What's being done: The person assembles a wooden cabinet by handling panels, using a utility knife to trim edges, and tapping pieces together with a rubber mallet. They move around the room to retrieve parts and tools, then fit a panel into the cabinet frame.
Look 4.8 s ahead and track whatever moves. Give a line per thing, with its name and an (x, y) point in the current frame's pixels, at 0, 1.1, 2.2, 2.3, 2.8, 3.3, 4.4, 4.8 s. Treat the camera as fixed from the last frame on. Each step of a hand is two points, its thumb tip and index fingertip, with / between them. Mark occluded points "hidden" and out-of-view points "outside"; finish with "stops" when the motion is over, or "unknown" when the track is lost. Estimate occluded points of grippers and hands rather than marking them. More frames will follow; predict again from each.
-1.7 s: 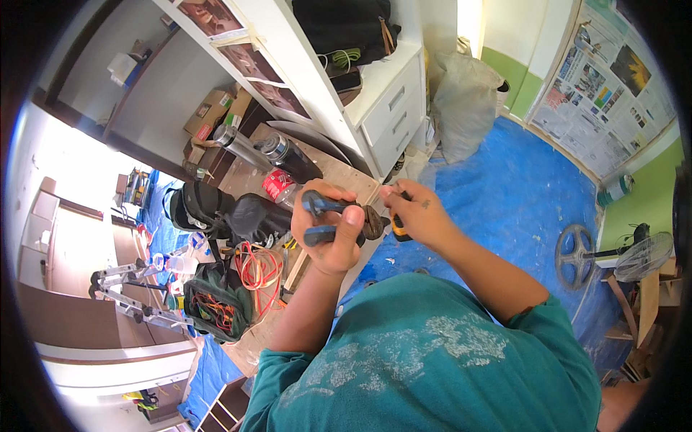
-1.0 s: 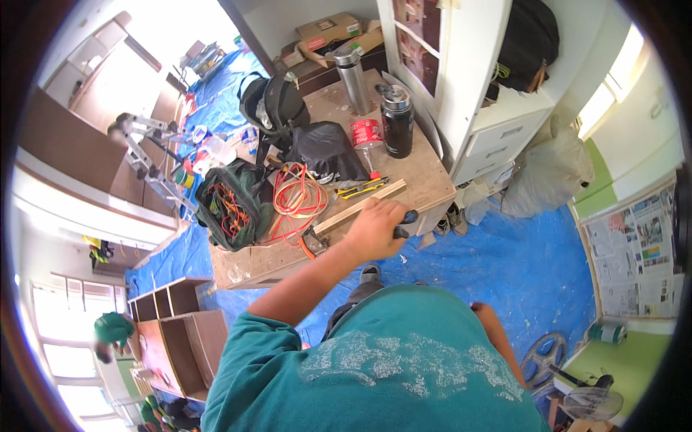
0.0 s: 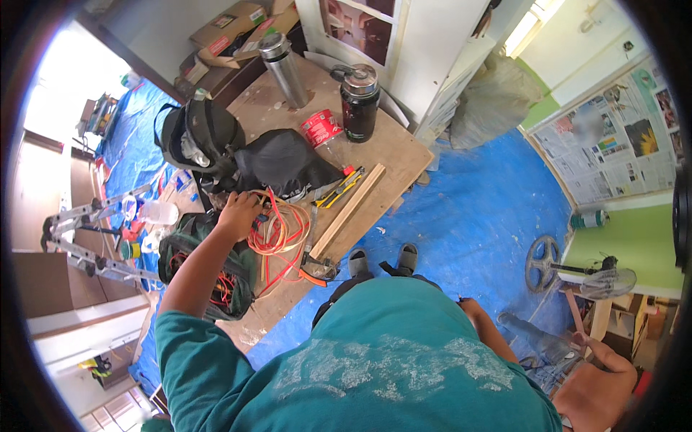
yellow and black utility knife: (339, 188) (346, 186) (477, 276) (484, 282) (513, 302) (450, 424) outside outside
orange and black tape measure: hidden (443, 340) (470, 336) (469, 336) (451, 366) (427, 409) outside outside
black pen: hidden (452, 323) (482, 323) (484, 327) (464, 369) (437, 417) outside hidden
left hand: (250, 222)/(260, 210) (344, 204)/(336, 188) (480, 285)/(482, 277) (483, 280)/(485, 273) (513, 299)/(514, 295) (451, 420)/(454, 417) outside outside
right hand: (451, 305)/(455, 310) (442, 324)/(441, 332) (476, 322)/(472, 322) (478, 322)/(473, 321) (465, 359)/(462, 359) (447, 411)/(440, 405) outside outside

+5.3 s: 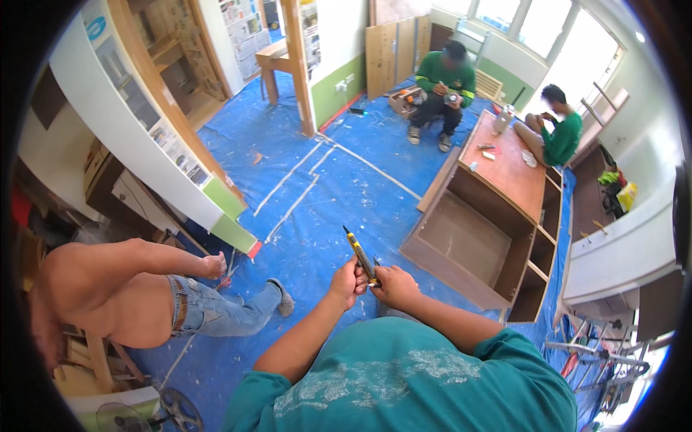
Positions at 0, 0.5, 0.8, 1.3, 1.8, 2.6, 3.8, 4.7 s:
yellow and black utility knife: (360, 257) (306, 189) (284, 139) (254, 87) (240, 63) (226, 40) (229, 29) (234, 17)
orange and black tape measure: (388, 293) (337, 205) (310, 158) (268, 103) (250, 73) (228, 47) (229, 36) (226, 27)
black pen: hidden hidden (287, 155) (266, 94) (248, 67) (231, 43) (230, 34) (230, 24)
left hand: (353, 254)/(360, 272) (300, 188)/(309, 205) (274, 144)/(282, 157) (254, 91)/(253, 86) (241, 66)/(240, 63) (226, 41)/(225, 41) (228, 30)/(229, 29) (230, 18)/(231, 16)
right hand: (373, 288)/(377, 280) (322, 211)/(325, 205) (295, 149)/(297, 157) (258, 95)/(259, 102) (242, 69)/(244, 74) (224, 46)/(225, 49) (226, 33)/(227, 36) (226, 24)/(227, 27)

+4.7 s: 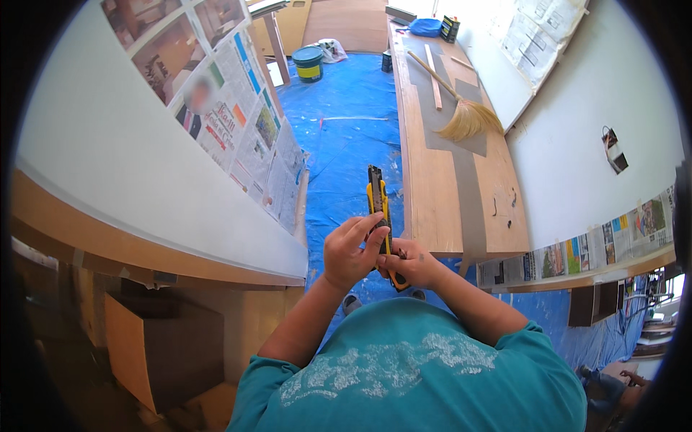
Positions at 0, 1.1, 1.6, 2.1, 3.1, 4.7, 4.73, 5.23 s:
yellow and black utility knife: (378, 207) (353, 215) (345, 220) (375, 225) (420, 189) hidden hidden hidden
orange and black tape measure: (399, 281) (378, 288) (373, 286) (396, 271) (452, 217) hidden hidden hidden
black pen: (399, 254) (374, 260) (369, 258) (391, 247) hidden (401, 73) (400, 72) (397, 57)
left hand: (384, 229)/(378, 214) (353, 225)/(351, 218) (345, 229)/(345, 221) (374, 244)/(379, 244) (415, 198)/(410, 200) (311, 134)/(304, 144) (312, 130)/(305, 140) (322, 51)/(320, 55)
right hand: (377, 259)/(379, 264) (355, 267)/(358, 271) (348, 265)/(353, 271) (376, 251)/(378, 261) (448, 216)/(451, 216) (395, 73)/(401, 80) (394, 72)/(399, 79) (392, 57)/(396, 62)

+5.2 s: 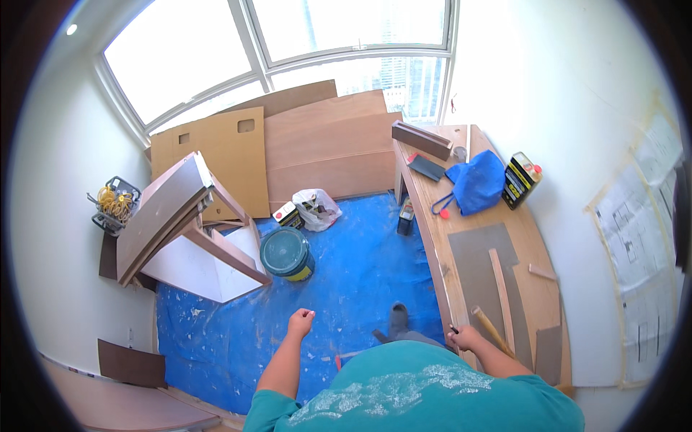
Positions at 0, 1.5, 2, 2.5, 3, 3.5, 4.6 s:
black pen: (454, 329) (430, 200) (425, 190) (419, 180) (413, 170) hidden (404, 172)
left hand: (313, 314)/(310, 317) (345, 108)/(341, 112) (360, 45)/(356, 48) (362, 44)/(359, 48) (361, 42)/(358, 46) stops
right hand: (446, 336)/(452, 341) (423, 199)/(423, 206) (418, 214)/(423, 218) (407, 203)/(415, 207) (408, 166)/(405, 175) (400, 186)/(400, 196) (399, 169)/(395, 175)

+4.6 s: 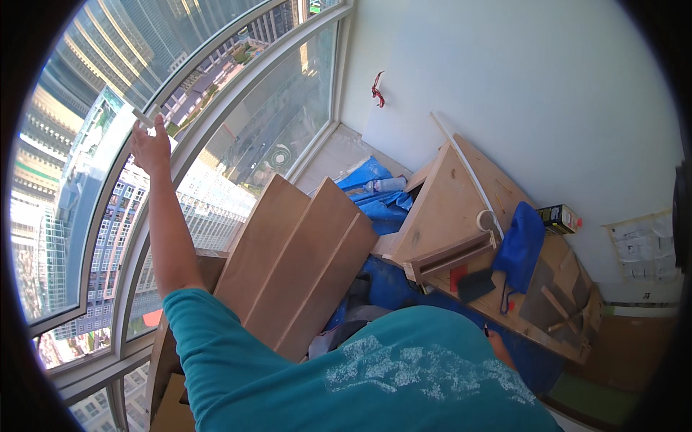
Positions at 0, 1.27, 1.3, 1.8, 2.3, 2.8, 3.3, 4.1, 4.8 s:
black pen: (487, 330) (465, 369) (462, 372) (457, 389) (462, 421) (477, 425) (491, 428) (529, 413) (542, 403)
hinged glass window with handle: (97, 92) outside outside outside hidden hidden hidden hidden hidden
straw broom: (576, 314) (576, 314) (576, 314) (576, 314) (576, 314) (576, 314) (589, 315) (563, 270) (590, 303)
short gray laminate sheet: (579, 289) (579, 289) (579, 289) (579, 289) (579, 289) (579, 289) (579, 289) (582, 299) (588, 310)
left hand: (160, 115)/(136, 123) (297, 181)/(283, 169) (328, 197)/(318, 184) (477, 345)/(470, 345) (526, 368)/(518, 370) (540, 342)/(535, 342) (543, 317)/(543, 307) (554, 299)/(556, 289) (598, 334)/(598, 331)
right hand: (479, 333)/(479, 339) (447, 370)/(447, 375) (444, 374)/(444, 379) (438, 383)/(434, 388) (448, 411)/(442, 413) (434, 414)/(427, 416) (475, 424)/(475, 422) (517, 410)/(515, 411) (531, 402)/(529, 402)

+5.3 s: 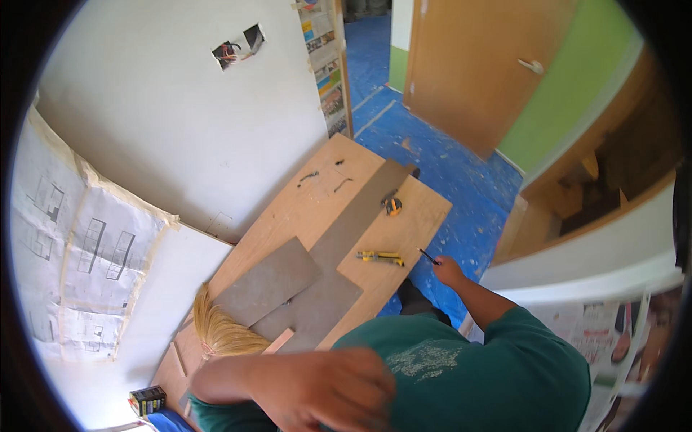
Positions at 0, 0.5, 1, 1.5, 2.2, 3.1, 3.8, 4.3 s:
orange and black tape measure: (393, 205) (393, 205) (393, 205) (395, 207) (371, 195) (346, 179) hidden hidden
black pen: (429, 257) (383, 173) (368, 177) (365, 180) (365, 180) (365, 180) hidden hidden
left hand: outside/(372, 426) (475, 183)/(460, 199) (499, 133)/(490, 146) (352, 330)/(350, 336) (430, 383)/(433, 389) (421, 386)/(423, 390) outside/(412, 430) outside
right hand: (435, 267)/(436, 267) (385, 186)/(384, 184) (378, 187)/(374, 184) (402, 219)/(387, 203) (380, 199)/(364, 186) (373, 205)/(366, 200) (348, 349)/(347, 346) (324, 409)/(323, 406)

